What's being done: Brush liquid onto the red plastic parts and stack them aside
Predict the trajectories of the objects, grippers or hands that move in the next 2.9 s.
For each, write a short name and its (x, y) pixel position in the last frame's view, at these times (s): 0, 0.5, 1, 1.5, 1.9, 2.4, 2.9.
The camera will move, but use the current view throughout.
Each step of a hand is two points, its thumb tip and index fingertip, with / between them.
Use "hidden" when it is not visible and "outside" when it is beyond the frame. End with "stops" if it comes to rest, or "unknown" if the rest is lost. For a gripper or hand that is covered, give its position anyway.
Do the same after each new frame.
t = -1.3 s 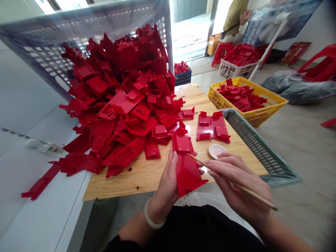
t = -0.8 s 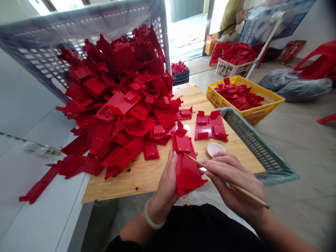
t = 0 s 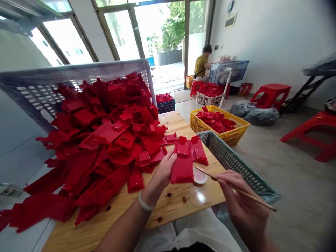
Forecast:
thin wooden brush: (235, 188) (244, 189) (238, 185) (220, 179) (217, 176) (215, 175) (214, 177)
red plastic panel: (182, 162) (195, 150) stops
red plastic panel: (168, 140) (168, 140) (172, 139) (149, 122) (146, 139) (161, 195) (165, 187)
left hand: (180, 152)/(181, 147) (187, 140)/(185, 139) (176, 139)/(175, 135) (157, 130)/(153, 117) (152, 150)/(148, 135) (169, 193)/(167, 173) (162, 179)/(168, 172)
right hand: (218, 183)/(216, 180) (231, 186)/(229, 182) (228, 183)/(225, 182) (215, 180)/(212, 177) (213, 176)/(211, 177) (209, 173)/(209, 176) (209, 173)/(213, 177)

